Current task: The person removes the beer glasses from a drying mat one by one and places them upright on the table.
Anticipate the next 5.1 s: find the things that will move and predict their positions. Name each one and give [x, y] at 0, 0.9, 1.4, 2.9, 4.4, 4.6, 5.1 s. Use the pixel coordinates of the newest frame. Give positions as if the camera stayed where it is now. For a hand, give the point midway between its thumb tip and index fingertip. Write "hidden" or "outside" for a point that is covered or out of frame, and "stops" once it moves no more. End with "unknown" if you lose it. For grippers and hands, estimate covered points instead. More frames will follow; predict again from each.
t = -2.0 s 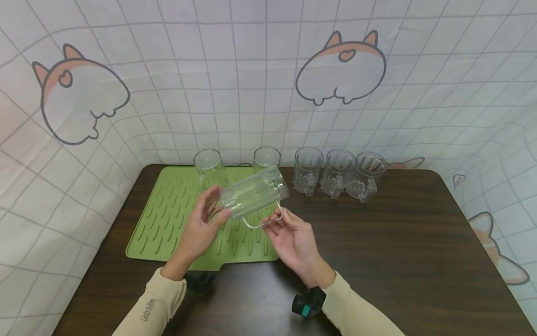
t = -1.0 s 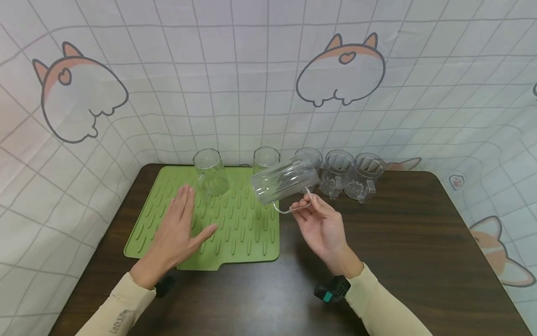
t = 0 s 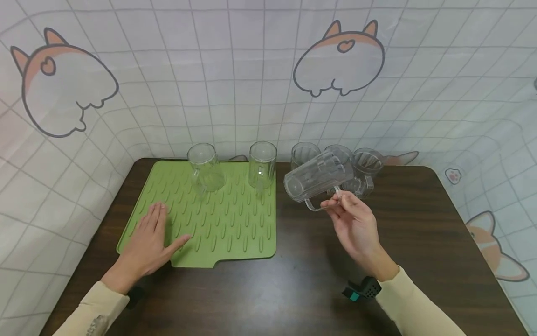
clear beer mug with handle: [318, 176] [361, 178] [380, 191] [378, 209] stops
left hand: [179, 218] [165, 227] unknown
right hand: [336, 196] [370, 201] [385, 211] [379, 224] [412, 196] [402, 190] [369, 187]

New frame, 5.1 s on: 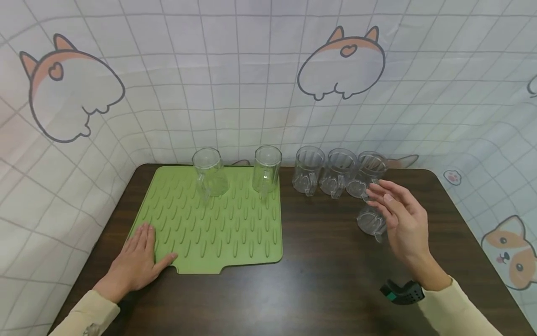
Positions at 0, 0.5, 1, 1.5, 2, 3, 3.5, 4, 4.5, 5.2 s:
right hand: [376, 188] [345, 197] [316, 194] [293, 191] [272, 191] [237, 193] [224, 192] [214, 193] [209, 192] [203, 190]

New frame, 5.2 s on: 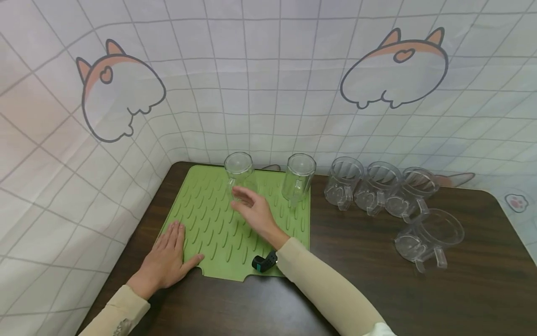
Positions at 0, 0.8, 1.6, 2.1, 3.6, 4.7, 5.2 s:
clear beer mug with handle: [241, 175] [241, 175] [237, 175] [241, 176] [252, 180] [255, 190] [257, 197]
right hand: [233, 193] [231, 195] [234, 195] [237, 195] [255, 202] [263, 215] [268, 221]

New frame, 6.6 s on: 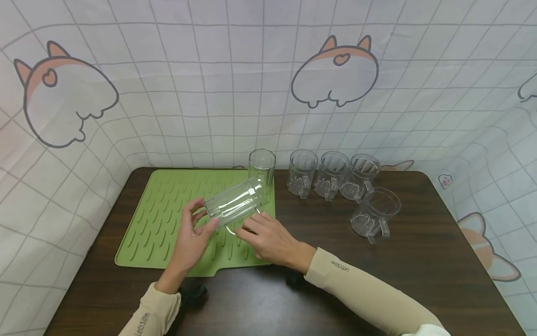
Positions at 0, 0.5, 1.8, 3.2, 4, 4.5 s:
clear beer mug with handle: [236, 202] [237, 203] [236, 201] [245, 199] [250, 200] [251, 201]
left hand: [212, 207] [217, 207] [215, 208] [223, 206] [228, 207] [228, 207]
right hand: [242, 230] [244, 231] [253, 213] [276, 210] [276, 215] [276, 218]

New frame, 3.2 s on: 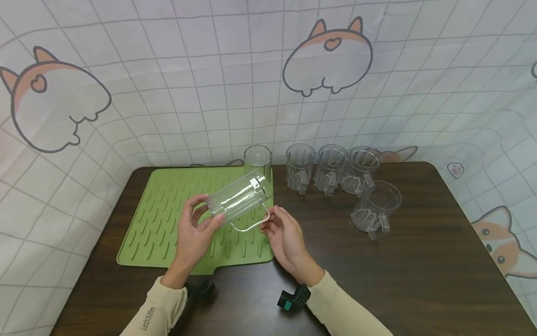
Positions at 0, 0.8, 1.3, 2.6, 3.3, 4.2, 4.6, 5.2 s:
clear beer mug with handle: [239, 197] [244, 198] [245, 199] [248, 186] [262, 183] [293, 179] [310, 181] [334, 186]
left hand: [217, 204] [222, 206] [222, 206] [214, 204] [202, 214] [174, 229] [170, 232] [167, 234]
right hand: [271, 207] [271, 212] [271, 215] [276, 200] [290, 197] [316, 194] [328, 198] [345, 207]

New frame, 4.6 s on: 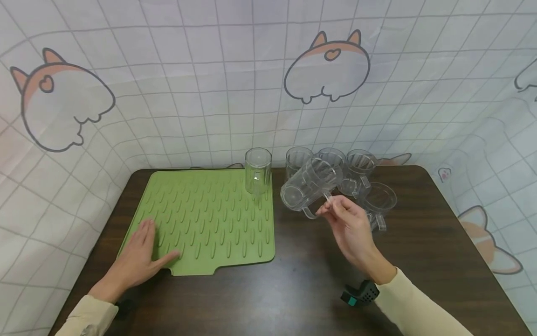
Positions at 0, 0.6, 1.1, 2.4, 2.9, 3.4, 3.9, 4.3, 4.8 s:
clear beer mug with handle: [310, 185] [333, 191] [342, 195] [339, 202] stops
right hand: [327, 202] [343, 210] [349, 217] [344, 220] [344, 219] [343, 219] [347, 217] [352, 215] [350, 205]

